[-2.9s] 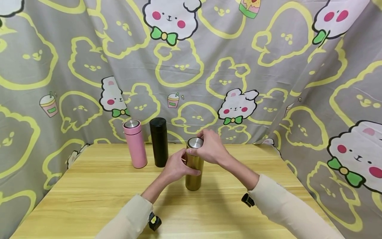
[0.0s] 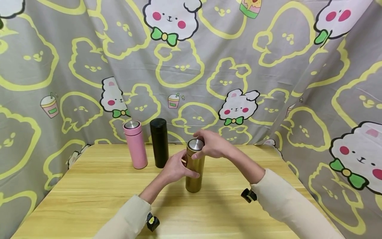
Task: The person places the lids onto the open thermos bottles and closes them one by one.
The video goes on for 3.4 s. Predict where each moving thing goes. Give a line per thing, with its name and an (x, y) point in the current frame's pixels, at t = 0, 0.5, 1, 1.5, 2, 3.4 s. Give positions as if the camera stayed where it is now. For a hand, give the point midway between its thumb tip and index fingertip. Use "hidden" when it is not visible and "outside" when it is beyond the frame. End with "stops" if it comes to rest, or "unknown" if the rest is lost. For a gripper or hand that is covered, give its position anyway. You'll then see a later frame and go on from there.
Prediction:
gold thermos bottle: (194, 173) (194, 173) (194, 173) (192, 173) (163, 163) (144, 163)
gold thermos lid with silver top: (195, 147) (195, 147) (195, 147) (194, 147) (161, 139) (139, 138)
left hand: (198, 166) (198, 166) (198, 166) (194, 167) (164, 159) unknown
right hand: (193, 148) (191, 148) (192, 149) (193, 146) (203, 149) unknown

